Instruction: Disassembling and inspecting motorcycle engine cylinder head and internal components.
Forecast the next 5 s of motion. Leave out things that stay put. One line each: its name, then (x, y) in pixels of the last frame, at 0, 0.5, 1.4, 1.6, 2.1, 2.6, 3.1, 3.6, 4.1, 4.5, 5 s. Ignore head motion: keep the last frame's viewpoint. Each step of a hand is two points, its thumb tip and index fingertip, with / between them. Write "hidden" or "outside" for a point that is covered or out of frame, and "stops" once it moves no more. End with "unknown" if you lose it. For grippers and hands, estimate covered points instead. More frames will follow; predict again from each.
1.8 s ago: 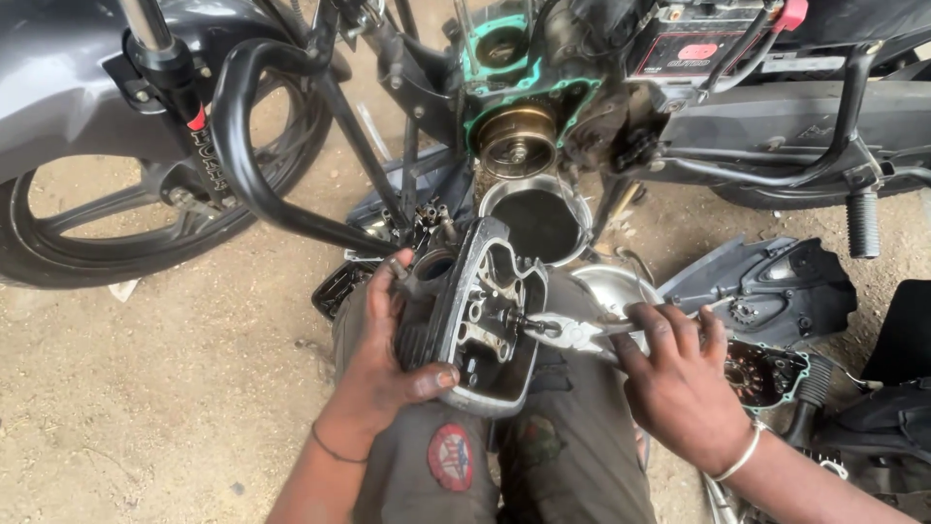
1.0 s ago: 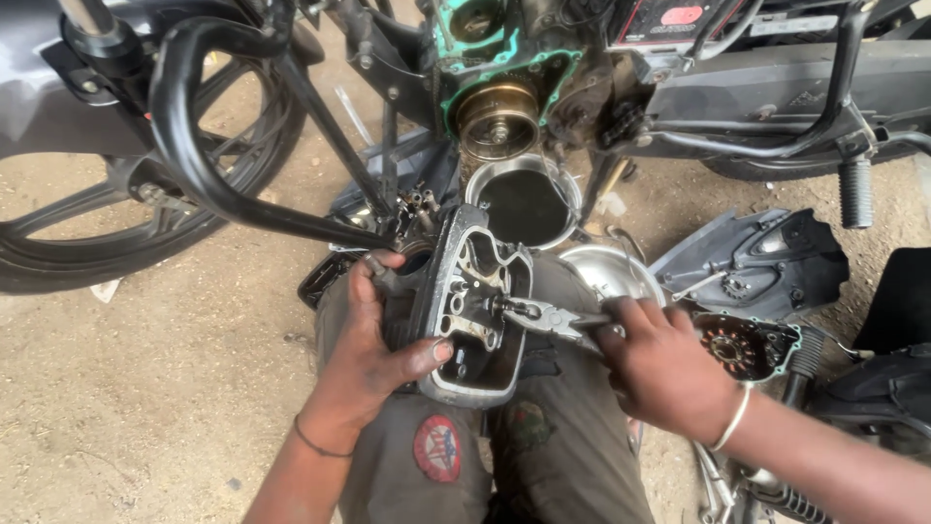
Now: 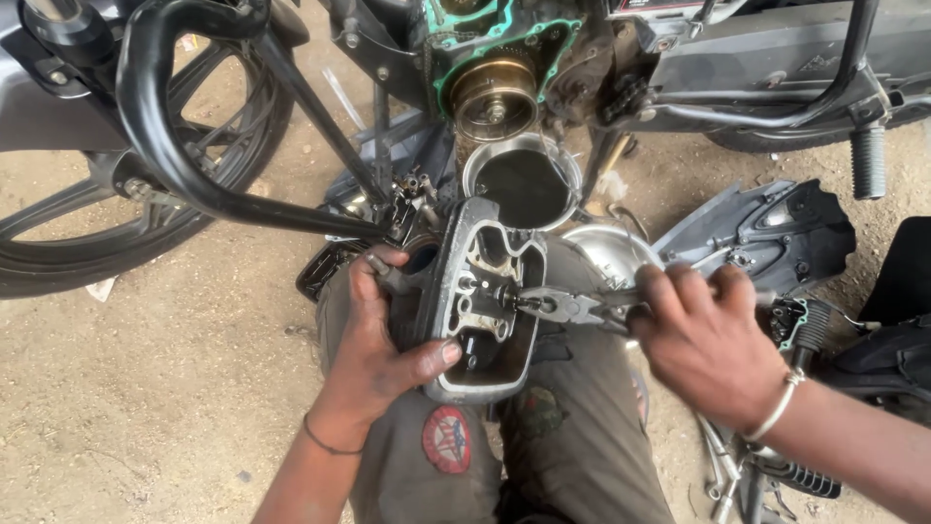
finned metal cylinder head: (468, 303) (463, 304) (452, 301) (464, 302) (466, 305) (451, 302) (481, 305) (516, 327) stops
metal combination pliers: (589, 309) (668, 331) (562, 309) (567, 317) (671, 397) (684, 329) (693, 424) (713, 423) stops
left hand: (452, 354)/(407, 256) (444, 345)/(397, 256) (445, 345)/(397, 257) (455, 353)/(402, 261) (450, 348)/(399, 262) (430, 343)/(376, 259) (457, 312)/(398, 236) (414, 290)/(495, 292) (405, 271)/(488, 273) (410, 282)/(487, 283) (365, 280)/(474, 251)
right hand: (655, 347)/(632, 332) (706, 402)/(698, 362) (625, 337)/(595, 303) (632, 374)/(612, 361) (716, 449)/(696, 419) (689, 371)/(683, 345) (679, 448)/(689, 452) (708, 356)/(733, 322) (597, 365)/(586, 336) (560, 375)/(564, 321) (576, 370)/(570, 311)

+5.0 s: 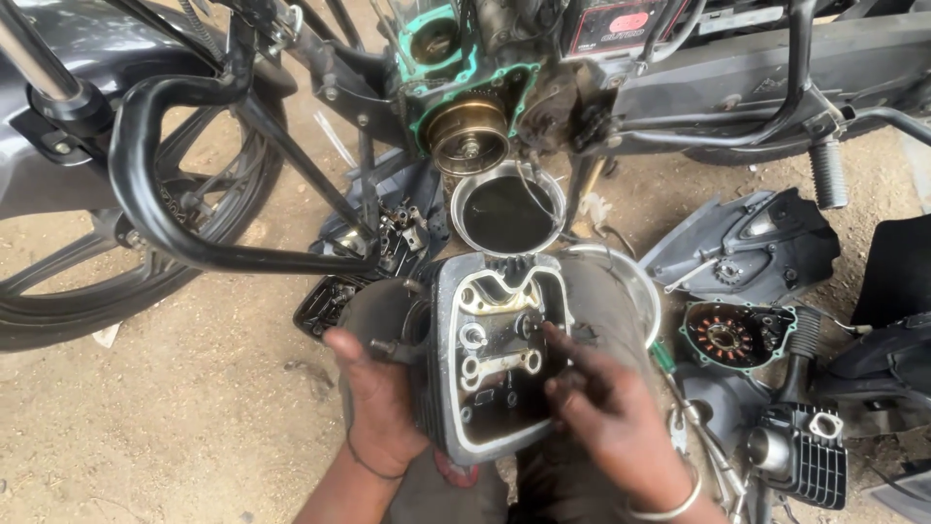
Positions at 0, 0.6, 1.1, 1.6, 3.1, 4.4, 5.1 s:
finned metal cylinder head: (487, 355) (497, 365) (569, 322) (561, 318) (514, 376) (510, 361) (497, 348)
thin steel engine valve: hidden hidden (466, 304) (445, 358) (425, 305) hidden hidden
left hand: (333, 325)/(445, 286) (432, 328)/(485, 331) (493, 319)/(510, 323) (429, 384)/(425, 371) (446, 336)/(450, 357) (697, 404)/(676, 322) (584, 427)/(560, 364)
right hand: (555, 393)/(548, 335) (542, 375)/(542, 333) (553, 427)/(646, 322) (589, 392)/(649, 292) (559, 404)/(552, 365) (673, 336)/(657, 326) (579, 319)/(574, 315)

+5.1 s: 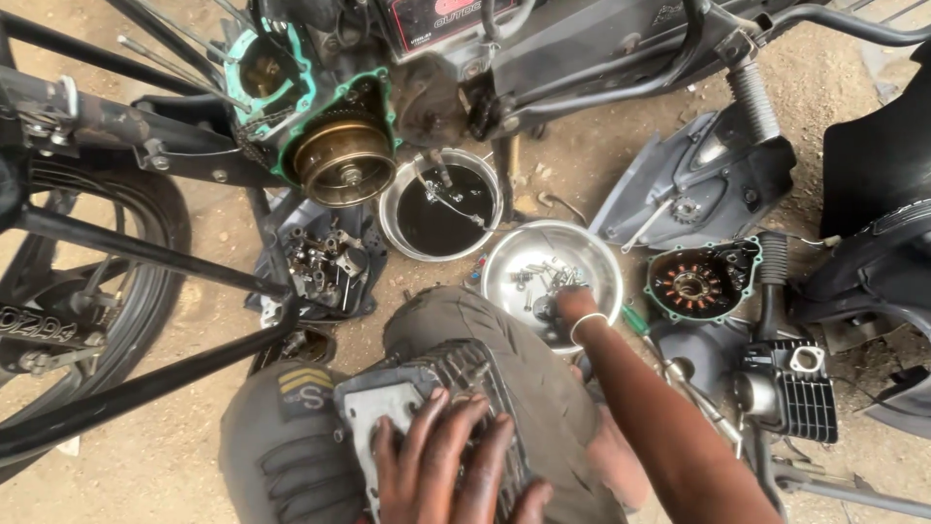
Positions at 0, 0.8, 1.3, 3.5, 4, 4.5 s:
finned metal cylinder head: (425, 422) (379, 424) (483, 496) (804, 407) (854, 421) hidden
left hand: (537, 489)/(498, 423) (301, 475)/(296, 450) (224, 508)/(301, 499) unknown
right hand: (557, 296)/(552, 293) (524, 468)/(516, 418) (583, 474)/(516, 401) (866, 431)/(828, 434) (828, 330)/(808, 334) (897, 311)/(880, 301)

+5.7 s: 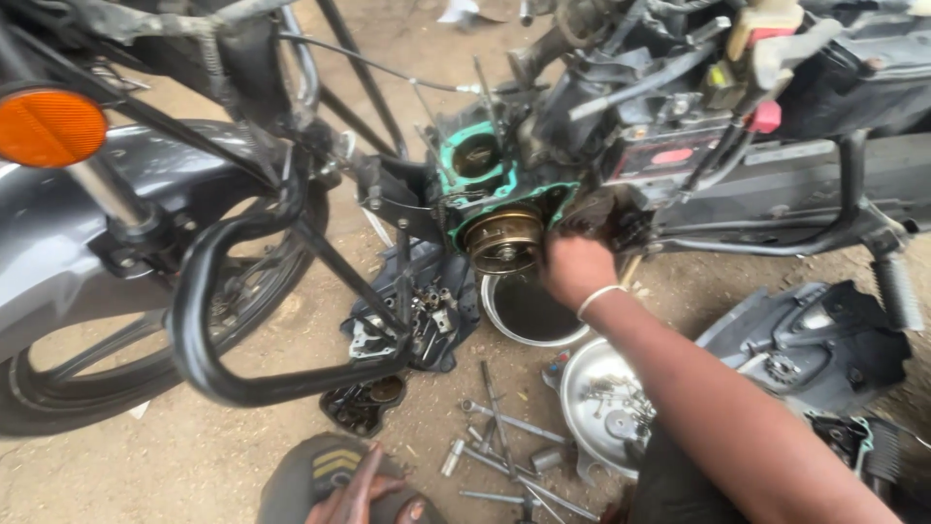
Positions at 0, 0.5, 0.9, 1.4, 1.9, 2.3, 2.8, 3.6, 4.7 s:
left hand: (409, 499)/(369, 441) (412, 489)/(379, 436) (412, 494)/(387, 438) (435, 504)/(408, 453) (448, 502)/(422, 447) (455, 507)/(429, 448) (451, 507)/(430, 451) (445, 504)/(428, 451) (446, 223)/(433, 206)
right hand: (535, 250)/(553, 249) (536, 256)/(549, 261) (539, 256)/(554, 256) (542, 257)/(555, 259) (542, 264)/(551, 274) (546, 259)/(560, 263) (548, 262)/(561, 259) (551, 263)/(563, 256) (538, 261)/(555, 250)

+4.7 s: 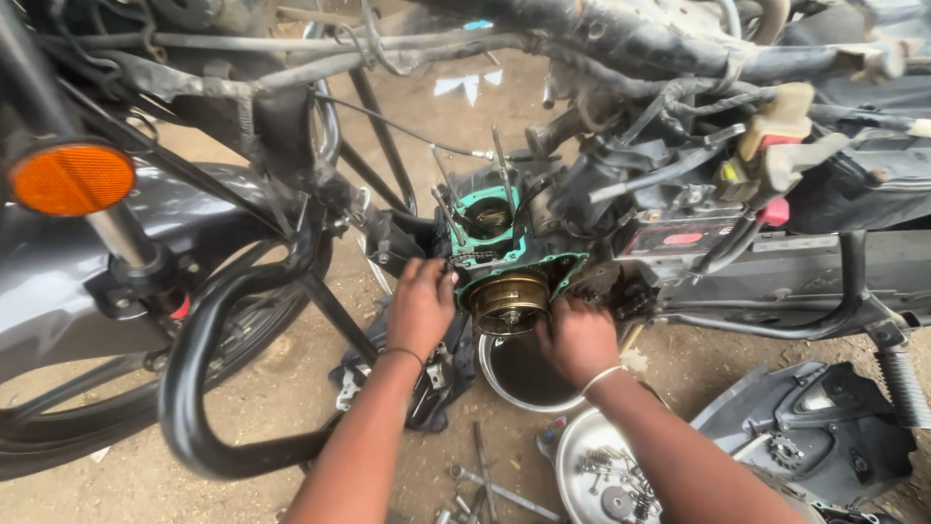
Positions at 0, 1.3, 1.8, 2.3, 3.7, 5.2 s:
dark metal timing chain: (468, 262) (479, 231) (485, 210) (477, 217) (489, 220) (486, 225)
left hand: (454, 278)/(441, 259) (452, 141)/(455, 134) (462, 177)/(457, 150) (452, 163)/(464, 134) (471, 158)/(479, 136) (457, 150)/(482, 128)
right hand: (541, 321)/(558, 311) (543, 328)/(562, 313) (539, 329)/(562, 310) (518, 329)/(527, 318) (542, 329)/(564, 318) (540, 328)/(550, 326)

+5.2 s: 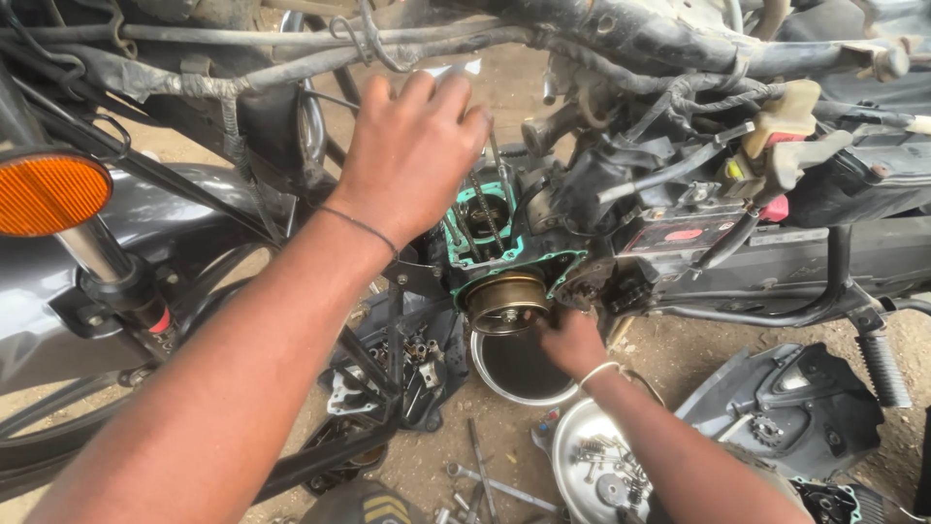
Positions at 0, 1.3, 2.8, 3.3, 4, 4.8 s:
dark metal timing chain: (480, 215) (483, 204) (433, 252) (436, 253) (434, 255) (451, 250)
left hand: (447, 137)/(473, 112) (462, 130)/(472, 122) (387, 221)/(390, 206) (389, 225)/(383, 205) (399, 228)/(397, 212) (451, 345)/(436, 347)
right hand: (534, 317)/(544, 313) (522, 315)/(526, 335) (534, 306)/(547, 315) (535, 307)/(548, 319) (520, 301)/(545, 324) (575, 318)/(574, 310)

